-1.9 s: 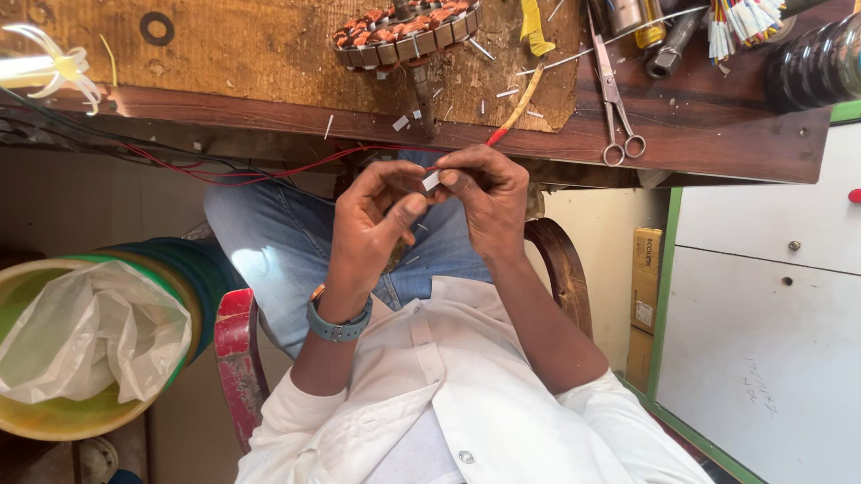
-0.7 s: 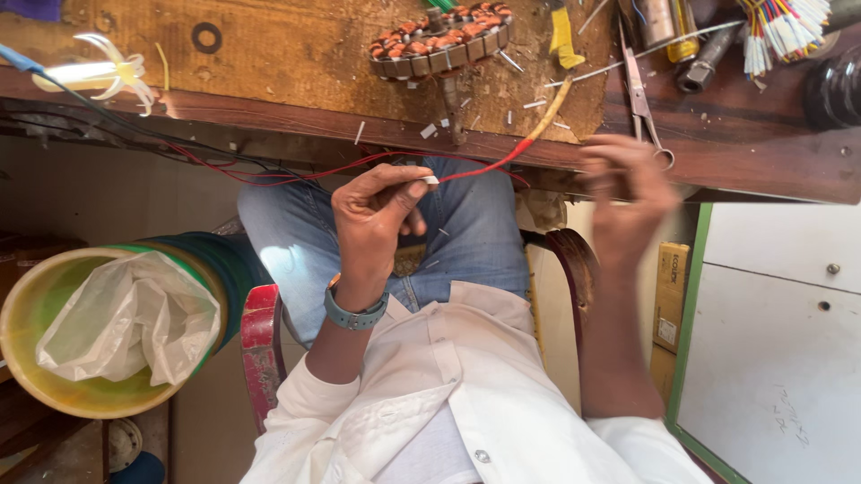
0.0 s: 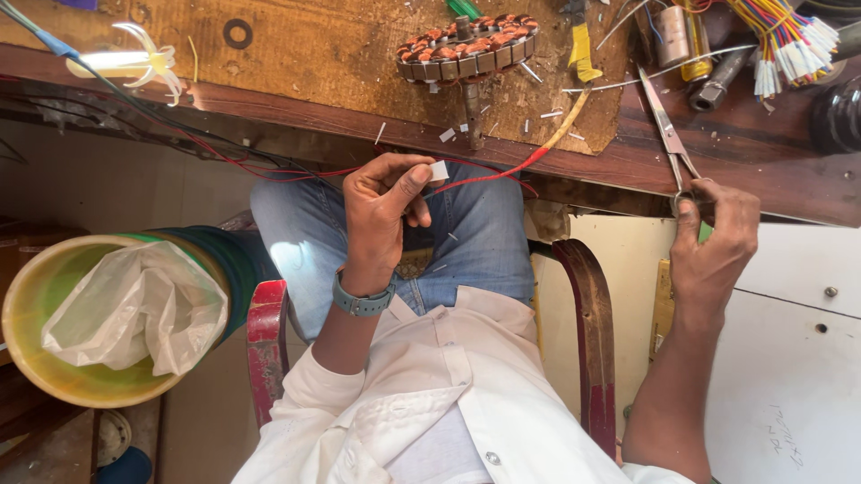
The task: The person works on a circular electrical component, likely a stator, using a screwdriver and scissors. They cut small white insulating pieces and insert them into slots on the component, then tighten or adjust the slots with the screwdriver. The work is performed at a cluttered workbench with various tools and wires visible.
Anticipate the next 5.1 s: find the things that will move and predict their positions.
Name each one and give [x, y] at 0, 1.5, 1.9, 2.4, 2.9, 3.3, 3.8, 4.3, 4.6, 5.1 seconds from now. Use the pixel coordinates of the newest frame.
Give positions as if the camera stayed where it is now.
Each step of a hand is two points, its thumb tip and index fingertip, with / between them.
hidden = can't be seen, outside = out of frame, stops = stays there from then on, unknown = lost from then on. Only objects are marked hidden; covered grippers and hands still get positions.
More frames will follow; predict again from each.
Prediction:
steel scissors: [670, 140] [492, 239] [473, 229] [723, 159] [723, 156] [733, 158] [604, 177] [541, 210] [532, 211] [557, 199]
small white insulating piece: [439, 171] [454, 193] [445, 190] [320, 5] [327, 3] stops
small white insulating piece: hidden hidden hidden outside outside [390, 124] [452, 209] [445, 239] [446, 250] [463, 229]
left hand: [421, 170]/[428, 166] [440, 199]/[442, 183] [438, 194]/[436, 189] [308, 5]/outside outside [387, 153]/[380, 114] [442, 213]/[453, 199] [450, 242]/[439, 236] [462, 251]/[456, 244] [457, 233]/[463, 214]
right hand: [685, 205]/[694, 191] [483, 328]/[467, 274] [471, 299]/[466, 264] [670, 234]/[681, 191] [685, 227]/[700, 185] [673, 200]/[692, 180] [515, 244]/[516, 183] [461, 247]/[472, 223] [460, 258]/[474, 238] [470, 244]/[483, 217]

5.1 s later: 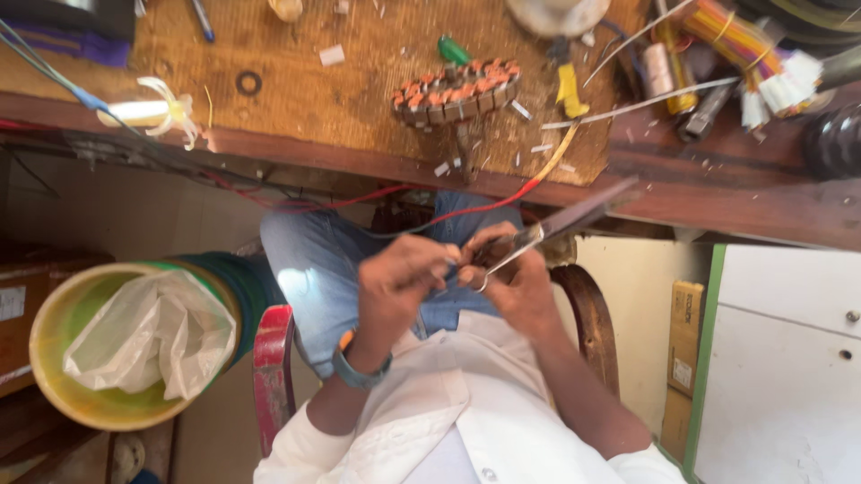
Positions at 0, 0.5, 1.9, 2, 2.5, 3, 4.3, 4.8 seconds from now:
steel scissors: [541, 233] [416, 282] [470, 229] [455, 216] [449, 233] [485, 225] [439, 270] [426, 282]
small white insulating piece: [451, 262] [388, 254] [352, 255] [375, 267] [405, 271] [429, 267] [416, 235] [388, 231]
left hand: [446, 266]/[451, 248] [382, 246]/[382, 236] [359, 256]/[353, 221] [377, 274]/[347, 225] [403, 272]/[384, 246] [424, 270]/[427, 267] [407, 224]/[410, 221] [383, 219]/[387, 216]
right hand: [461, 275]/[473, 249] [443, 384]/[408, 317] [424, 307]/[420, 243] [401, 279]/[409, 235] [414, 276]/[419, 251] [430, 278]/[443, 259] [454, 353]/[426, 310] [458, 357]/[452, 344]

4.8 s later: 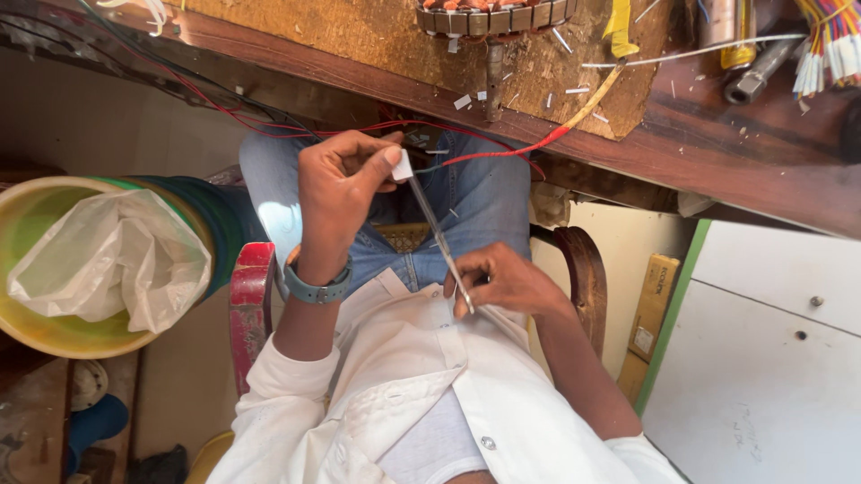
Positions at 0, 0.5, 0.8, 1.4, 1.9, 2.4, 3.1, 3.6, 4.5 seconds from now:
steel scissors: [435, 229] [478, 196] [435, 231] [432, 233] [451, 243] [694, 97] [688, 82] stops
small white insulating piece: [401, 165] [376, 158] [392, 177] [389, 186] [382, 194] [365, 190] [439, 216] [452, 199] [458, 173]
left hand: [396, 150]/[400, 147] [376, 163]/[368, 155] [378, 176]/[381, 165] [380, 181]/[383, 174] [376, 182]/[380, 184] [349, 191]/[351, 179] [437, 216]/[433, 213] [442, 202]/[444, 195] [446, 184]/[444, 172]
right hand: [459, 312]/[452, 298] [439, 306]/[426, 239] [439, 324]/[417, 265] [437, 326]/[426, 292] [456, 316]/[450, 303] [692, 168]/[710, 153] [451, 223]/[450, 205] [470, 212]/[466, 203] [463, 177]/[458, 175]

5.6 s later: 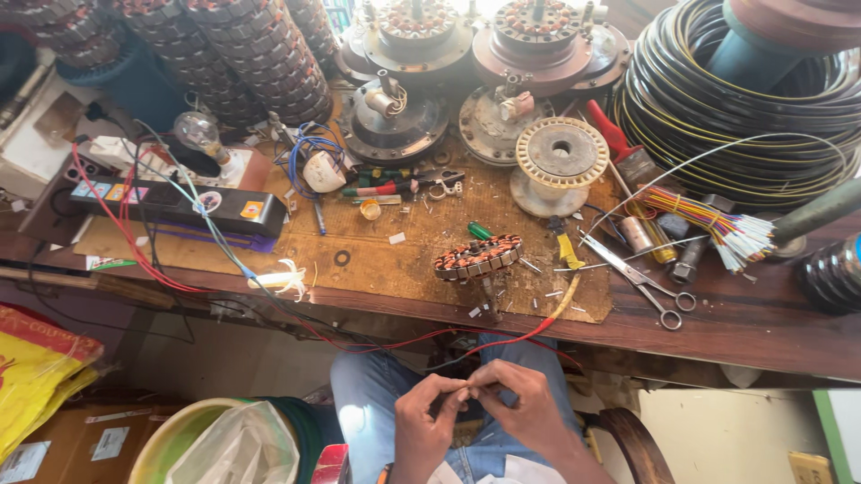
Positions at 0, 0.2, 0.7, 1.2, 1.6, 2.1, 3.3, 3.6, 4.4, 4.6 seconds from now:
small white insulating piece: [468, 389] [474, 398] [474, 391] [464, 387] [471, 381] [488, 411] [502, 270] [493, 251] [481, 243] [480, 248]
left hand: [464, 388]/[461, 385] [470, 398]/[470, 398] [471, 391]/[474, 391] [462, 389]/[457, 389] [461, 384]/[461, 377] [483, 413]/[480, 397] [489, 271]/[495, 237] [494, 259]/[490, 227] [479, 248]/[484, 224] [479, 255]/[484, 228]
right hand: [476, 394]/[474, 384] [486, 411]/[484, 402] [485, 407]/[485, 396] [475, 389]/[473, 378] [473, 383]/[476, 373] [494, 409]/[499, 411] [511, 266]/[508, 264] [506, 252]/[501, 243] [491, 245]/[490, 237] [492, 250]/[491, 242]

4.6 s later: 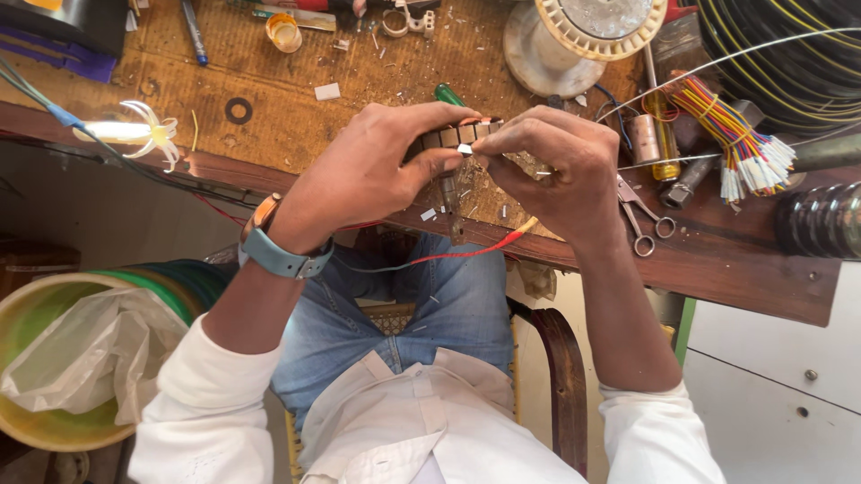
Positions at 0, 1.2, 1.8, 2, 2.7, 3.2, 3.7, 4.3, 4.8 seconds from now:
copper-wound stator: [455, 134] [463, 131] [442, 197] [443, 195] [448, 197] [478, 146] [485, 120] [444, 143] [438, 193]
small white insulating piece: [464, 149] hidden [443, 247] [445, 244] [463, 248] [495, 170] [473, 168] [447, 166] [449, 241]
left hand: [460, 160]/[474, 114] [454, 158]/[458, 114] [434, 253]/[457, 203] [440, 257]/[434, 202] [457, 251]/[457, 212] [477, 181]/[478, 124] [465, 145]/[470, 91] [427, 172]/[424, 128] [441, 246]/[433, 208]
right hand: [482, 155]/[485, 144] [480, 177]/[462, 142] [448, 247]/[460, 212] [443, 248]/[451, 211] [452, 252]/[470, 213] [507, 168]/[503, 155] [508, 141]/[490, 121] [434, 179]/[452, 127] [448, 251]/[452, 202]

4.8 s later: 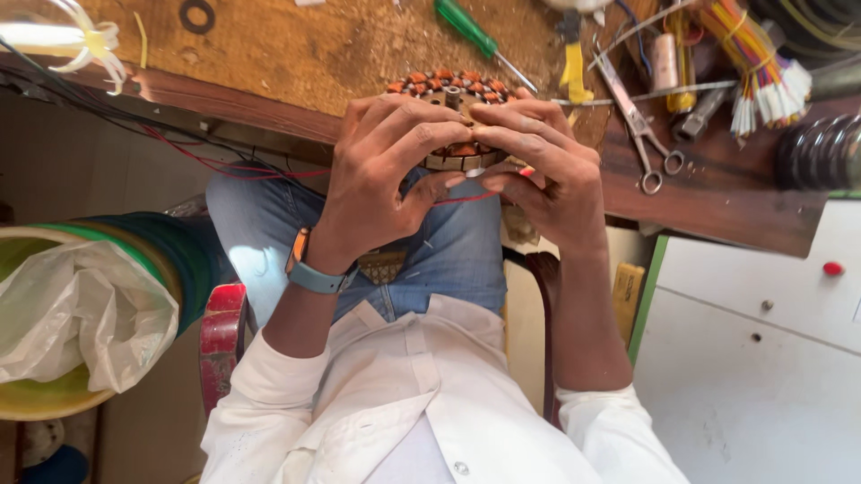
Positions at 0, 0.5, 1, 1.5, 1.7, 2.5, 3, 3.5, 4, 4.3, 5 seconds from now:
copper-wound stator: [453, 118] [471, 118] [483, 140] [505, 103] [497, 96] [487, 73] [491, 61] [474, 83] [465, 98] [466, 89] [473, 29]
green-handled screwdriver: [482, 42] [482, 42] [482, 42] [482, 42] [482, 42] [482, 42] [482, 42] [482, 42] [482, 42] [482, 42] [516, 39]
small white insulating piece: [475, 172] [495, 172] [501, 149] [509, 121] [502, 113] [494, 93] [498, 85] [493, 139] hidden hidden hidden
left hand: [469, 177]/[462, 130] [489, 167]/[485, 144] [506, 201]/[499, 157] [516, 127]/[496, 69] [504, 113]/[481, 64] [494, 96]/[472, 49] [499, 84]/[475, 42] [490, 143]/[471, 98] [485, 160]/[463, 123] [488, 148]/[461, 111] [483, 75]/[449, 25]
right hand: [473, 183]/[481, 124] [492, 164]/[501, 126] [496, 202]/[511, 155] [508, 122]/[525, 67] [497, 115]/[511, 60] [489, 98]/[504, 43] [493, 88]/[508, 38] [493, 139]/[510, 96] [484, 152]/[503, 98] [499, 129]/[504, 81] [524, 45]/outside

